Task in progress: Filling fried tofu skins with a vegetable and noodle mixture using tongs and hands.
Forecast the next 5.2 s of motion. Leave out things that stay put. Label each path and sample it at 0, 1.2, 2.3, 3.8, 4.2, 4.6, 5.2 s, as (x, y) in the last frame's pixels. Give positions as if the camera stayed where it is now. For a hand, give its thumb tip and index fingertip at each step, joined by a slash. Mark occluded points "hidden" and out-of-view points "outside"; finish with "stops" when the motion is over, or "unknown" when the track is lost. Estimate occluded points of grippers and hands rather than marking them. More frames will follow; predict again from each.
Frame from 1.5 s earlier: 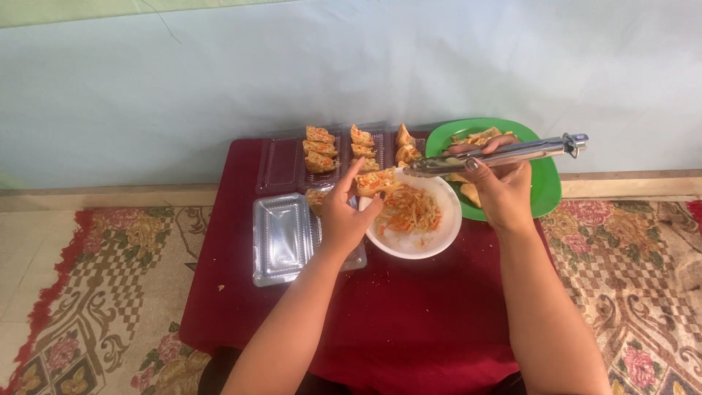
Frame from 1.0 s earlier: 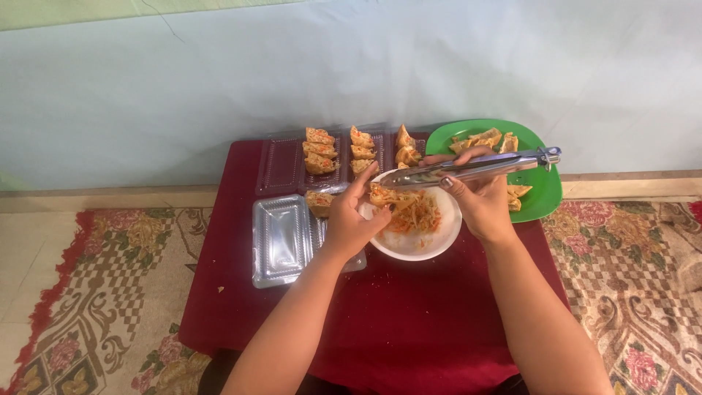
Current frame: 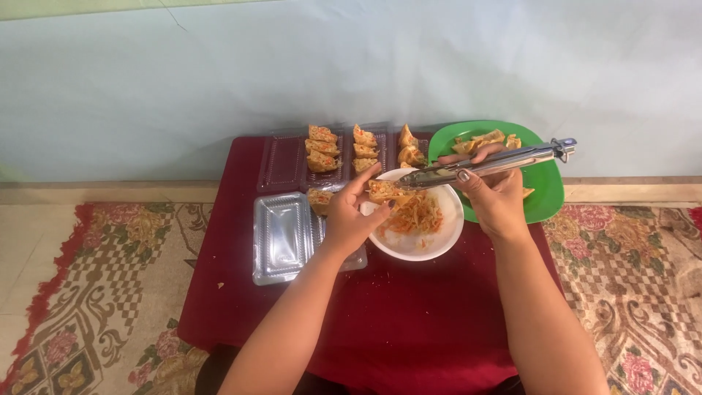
metal tongs: (487, 165) (437, 188) (485, 168) (456, 173) (448, 181) (450, 179) (444, 183)
stuffed fried tofu skin: (386, 192) (376, 181) (385, 191) (378, 181) stops
left hand: (388, 210)/(379, 164) (378, 199)/(367, 159) (384, 209)/(377, 164) (380, 197)/(368, 158) stops
right hand: (462, 168)/(477, 160) (413, 208)/(417, 196) (450, 174)/(475, 164) (426, 189)/(436, 178) (413, 202)/(424, 186) (417, 196)/(431, 182) (416, 197)/(426, 185)

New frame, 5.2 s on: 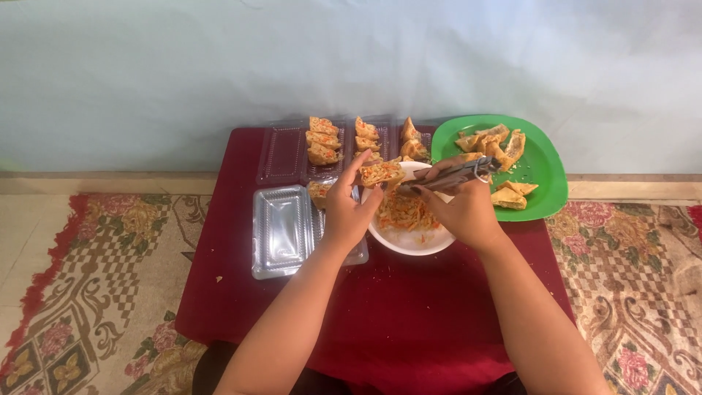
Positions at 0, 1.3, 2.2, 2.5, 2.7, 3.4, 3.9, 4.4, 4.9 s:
metal tongs: (448, 178) (441, 180) (462, 172) (509, 156) (500, 159) (498, 160) (492, 163) stops
stuffed fried tofu skin: (381, 174) (379, 174) (379, 173) (383, 176) (386, 181) (386, 184) (388, 185) (390, 185) (385, 181)
left hand: (379, 188)/(369, 147) (380, 190)/(371, 150) (378, 189)/(370, 150) (381, 193)/(370, 150) (383, 197)/(376, 154) (385, 202)/(381, 159) (387, 203)/(388, 159) (389, 197)/(396, 164) (387, 197)/(381, 152)
right hand: (419, 191)/(429, 179) (411, 195)/(423, 184) (423, 179)/(438, 170) (469, 155)/(499, 151) (461, 163)/(488, 151) (462, 167)/(486, 156) (453, 170)/(479, 156) (455, 167)/(482, 154) (462, 163)/(481, 155)

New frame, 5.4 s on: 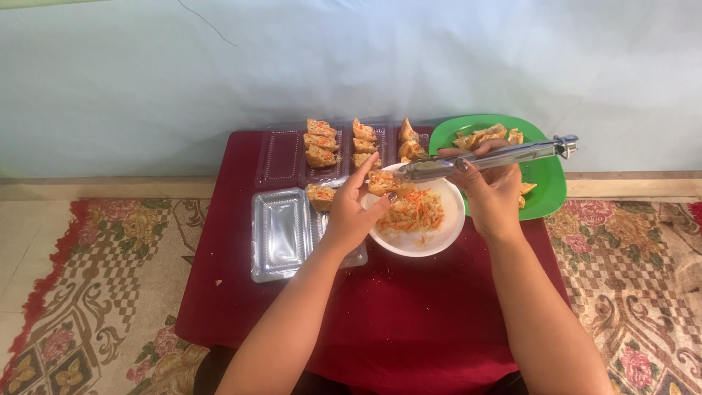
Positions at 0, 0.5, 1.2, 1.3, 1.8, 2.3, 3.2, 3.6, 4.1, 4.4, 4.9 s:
metal tongs: (486, 159) (493, 158) (491, 157) (486, 158) (475, 161) (466, 164) (481, 163) (478, 165) (492, 161) (481, 163) (472, 166)
left hand: (390, 199)/(377, 153) (388, 198)/(377, 155) (390, 202)/(377, 155) (392, 204)/(380, 155) (393, 204)/(382, 156) (392, 208)/(384, 160) (395, 207)/(384, 159) (399, 205)/(383, 158) (394, 204)/(385, 161) (394, 206)/(390, 163) (397, 206)/(392, 163)
right hand: (464, 157)/(481, 150) (468, 157)/(488, 152) (476, 153)/(491, 148) (472, 152)/(488, 147) (455, 157)/(472, 153) (447, 161)/(464, 155) (460, 159)/(478, 155) (452, 164)/(474, 157) (466, 161)/(486, 155) (455, 164)/(473, 156) (445, 168)/(464, 159)

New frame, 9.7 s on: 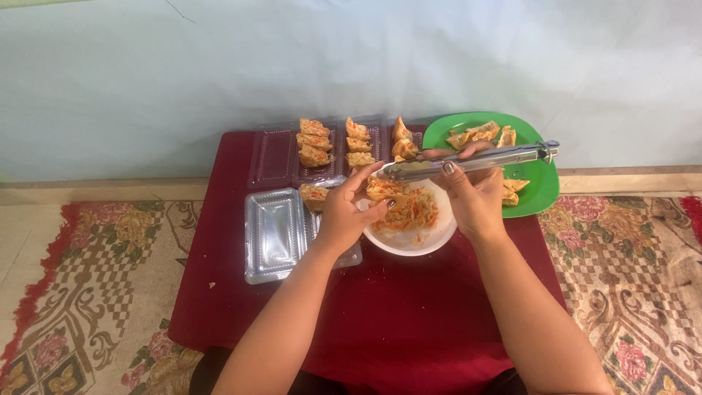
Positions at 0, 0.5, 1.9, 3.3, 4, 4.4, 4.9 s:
metal tongs: (466, 163) (475, 158) (474, 160) (460, 164) (472, 161) (470, 163) (480, 158)
right hand: (447, 160)/(466, 155) (456, 156)/(474, 151) (453, 160)/(470, 152) (434, 167)/(454, 159) (449, 163)/(465, 155) (443, 168)/(461, 158) (461, 159)/(476, 153)

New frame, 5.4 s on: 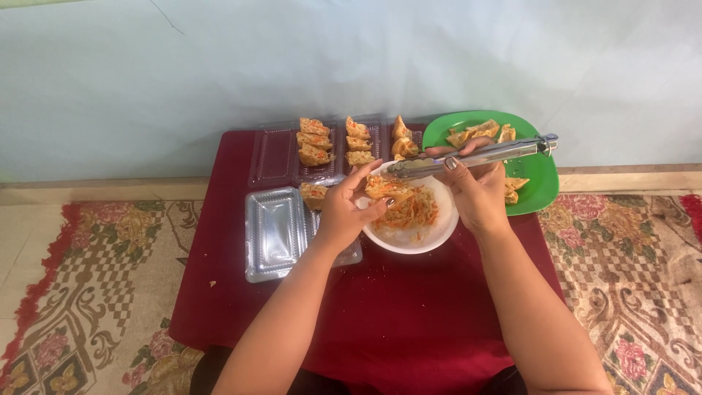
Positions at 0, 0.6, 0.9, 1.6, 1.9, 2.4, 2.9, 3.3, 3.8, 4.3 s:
metal tongs: (471, 158) (467, 159) (462, 162) (493, 150) (443, 173) (495, 125) (458, 182) (467, 183) stops
stuffed fried tofu skin: (384, 188) (386, 188) (386, 191) (371, 174) (370, 173) (377, 178) (378, 177) (377, 179) (385, 198) (383, 202)
left hand: (391, 205)/(379, 162) (393, 207)/(381, 161) (393, 207)/(384, 162) (378, 191)/(359, 152) (375, 189)/(358, 149) (378, 197)/(368, 155) (379, 196)/(367, 148) (376, 199)/(369, 161) (381, 213)/(369, 175) (380, 216)/(369, 181)
right hand: (451, 157)/(468, 151) (450, 158)/(465, 151) (439, 162)/(456, 154) (455, 152)/(477, 143) (414, 190)/(429, 168) (467, 129)/(507, 118) (465, 197)/(482, 182) (479, 195)/(466, 167) (393, 212)/(395, 182) (392, 213)/(400, 191)

